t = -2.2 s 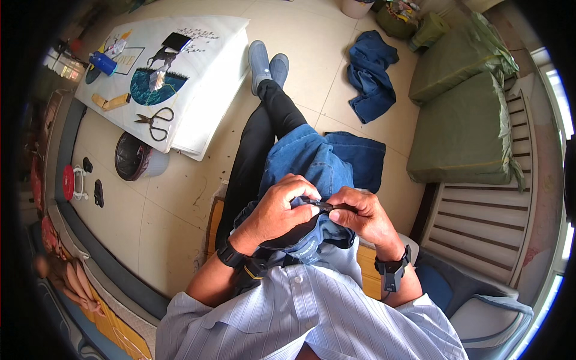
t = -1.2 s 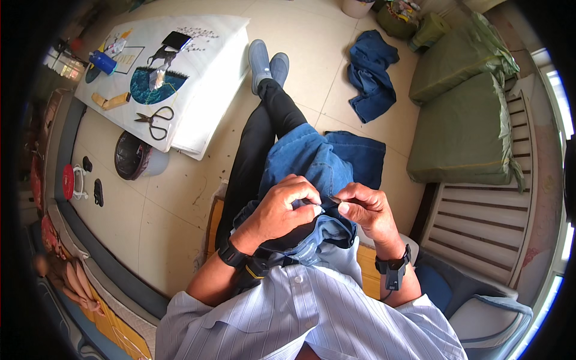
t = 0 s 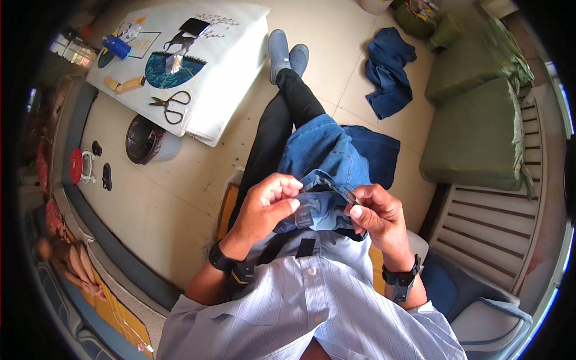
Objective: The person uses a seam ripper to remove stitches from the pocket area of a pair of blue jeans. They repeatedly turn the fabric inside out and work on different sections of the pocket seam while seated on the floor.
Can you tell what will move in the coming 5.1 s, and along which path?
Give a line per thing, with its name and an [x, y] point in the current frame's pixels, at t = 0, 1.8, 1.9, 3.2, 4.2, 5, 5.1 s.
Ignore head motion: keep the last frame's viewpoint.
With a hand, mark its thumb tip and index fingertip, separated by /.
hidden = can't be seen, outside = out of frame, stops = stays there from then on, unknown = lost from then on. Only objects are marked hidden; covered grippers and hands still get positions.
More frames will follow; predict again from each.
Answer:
small black thread snips: [354, 200] [351, 183] [348, 182] [352, 161] [348, 164] [356, 157] [361, 158]
left hand: [295, 204]/[298, 188] [289, 240]/[290, 231] [287, 237]/[288, 227] [310, 179]/[312, 158] [305, 183]/[308, 171] [294, 183]/[296, 169] [293, 183]/[298, 165]
right hand: [352, 208]/[352, 203] [339, 198]/[345, 185] [335, 197]/[341, 183] [347, 172]/[342, 161] [345, 176]/[342, 162] [341, 168]/[337, 165] [347, 169]/[341, 164]

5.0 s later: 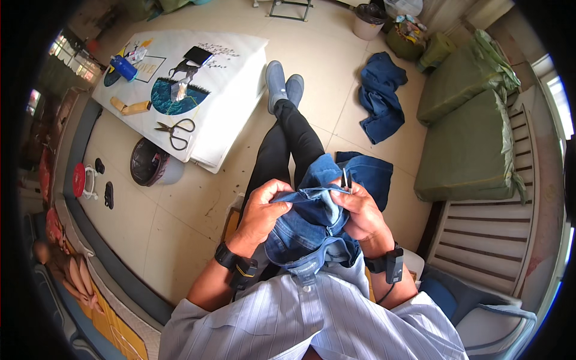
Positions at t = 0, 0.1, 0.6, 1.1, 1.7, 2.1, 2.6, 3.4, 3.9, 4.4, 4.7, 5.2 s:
blue denim jeans: [317, 205] [316, 204] [321, 201] [322, 202] [321, 201] [318, 202] [317, 202] [318, 204] [322, 201] [322, 190] stops
small black thread snips: [347, 182] [350, 182] [348, 183] [347, 180] [343, 182] [340, 185] [339, 187] [345, 181] [366, 179] [319, 209] [317, 210] [314, 210]
left hand: [291, 206]/[293, 194] [290, 207]/[294, 191] [306, 213]/[311, 204] [309, 206]/[311, 200] [301, 205]/[303, 198] [300, 208]/[298, 205] [295, 210]/[301, 201] [295, 213]/[294, 201] [298, 209]/[293, 197] stops
right hand: [332, 192]/[329, 189] [338, 192]/[333, 188] [342, 190]/[331, 189] [341, 182]/[331, 182] [334, 186]/[325, 187] [329, 191]/[319, 191] [327, 194]/[318, 194] [334, 184]/[322, 186] [366, 183]/[352, 183] [320, 220]/[322, 207] [316, 220]/[319, 208] [314, 220]/[317, 209]

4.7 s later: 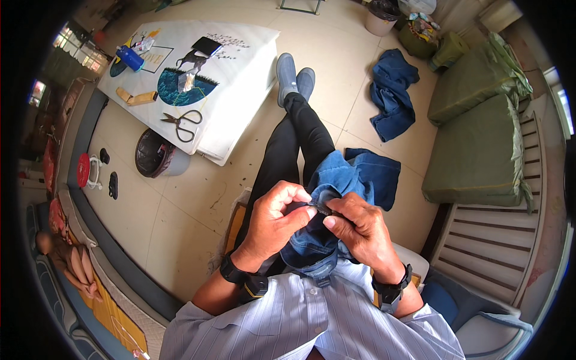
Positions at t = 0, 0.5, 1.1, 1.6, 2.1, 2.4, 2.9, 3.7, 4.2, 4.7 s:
small black thread snips: [328, 211] [324, 211] [350, 209] [362, 196] [361, 193] [359, 191] [363, 186] [354, 186] [368, 195] [361, 187]
left hand: [311, 210]/[305, 199] [310, 211]/[304, 199] [300, 190]/[293, 185] [291, 190]/[289, 182] [292, 204]/[295, 188] [302, 212]/[301, 179] [304, 199]/[308, 189] [311, 209]/[314, 194] [306, 197]/[317, 179] [321, 212]/[327, 197]
right hand: [326, 222]/[330, 209] [324, 221]/[327, 209] [332, 217]/[343, 207] [351, 207]/[353, 199] [354, 201]/[351, 197] [354, 200]/[348, 197] [349, 212]/[349, 190] [349, 191]/[344, 193] [349, 215]/[351, 200] [354, 196]/[348, 193]

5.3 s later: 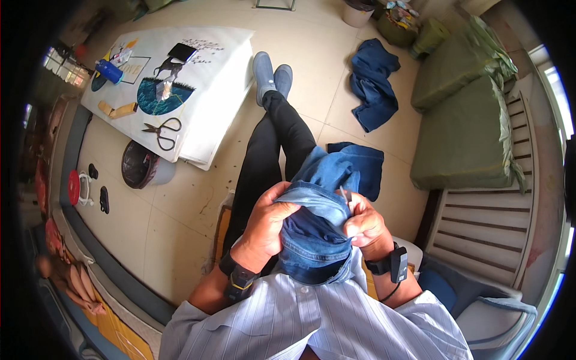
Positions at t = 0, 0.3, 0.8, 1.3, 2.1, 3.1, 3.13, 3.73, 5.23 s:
small black thread snips: [347, 197] [336, 196] [348, 184] [343, 185] [349, 179] [355, 197] [353, 204] [364, 210] [359, 214]
left hand: [298, 203]/[302, 186] [292, 206]/[298, 186] [299, 197]/[311, 191] [295, 197]/[301, 180] [289, 188]/[308, 188] [285, 194]/[290, 169] [285, 195]/[291, 169] [289, 204]/[289, 184] [305, 219]/[304, 211]
right hand: [345, 225]/[327, 204] [325, 216]/[321, 211] [335, 196]/[329, 191] [338, 190]/[326, 192] [341, 182]/[333, 181] [339, 209]/[340, 208] [333, 218]/[338, 215] [343, 239]/[349, 216] [337, 237]/[339, 218]

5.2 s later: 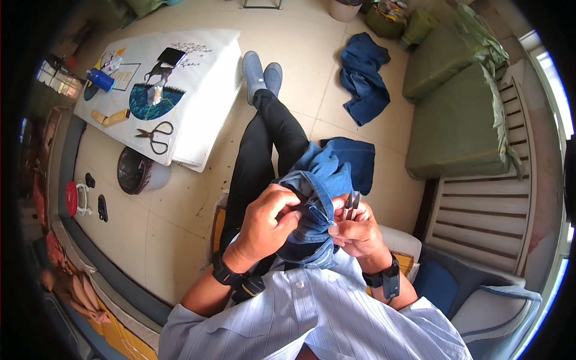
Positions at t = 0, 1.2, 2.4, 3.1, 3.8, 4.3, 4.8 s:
blue denim jeans: [317, 191] [313, 197] [284, 195] [280, 181] [286, 185] [281, 197] [284, 193]
small black thread snips: [351, 206] [383, 199] [337, 211] [340, 209] [349, 183] [394, 169] [351, 168]
left hand: [297, 214]/[294, 205] [278, 196]/[280, 175] [244, 231]/[243, 243] [202, 176]/[196, 170] [277, 223]/[287, 225] [187, 235]/[207, 199] [232, 225]/[244, 209]
right hand: [330, 230]/[330, 211] [371, 204]/[367, 190] [321, 224]/[322, 216] [324, 218]/[326, 207] [343, 188]/[343, 182] [383, 181]/[383, 177] [338, 177]/[338, 177]

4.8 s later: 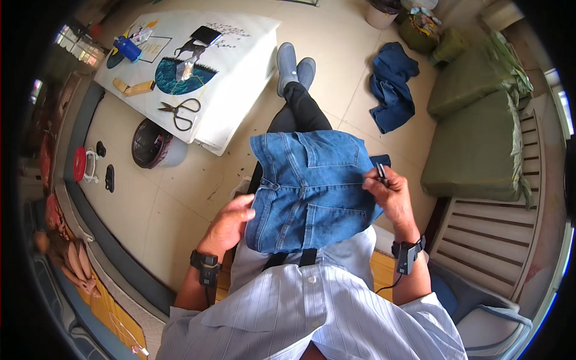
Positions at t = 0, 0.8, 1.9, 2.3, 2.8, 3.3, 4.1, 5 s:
small black thread snips: [382, 174] [333, 205] [318, 210] [316, 211] [315, 211] [314, 210] [318, 200] [308, 203]
left hand: [255, 212]/[268, 198] [304, 202]/[296, 199] [297, 201]/[296, 203] stops
right hand: [368, 181]/[367, 180] [336, 208]/[328, 214] [321, 199]/[311, 212] [318, 200]/[309, 213] [318, 205]/[308, 213] [316, 206]/[308, 213] [320, 209]/[324, 198] [315, 212]/[316, 201]

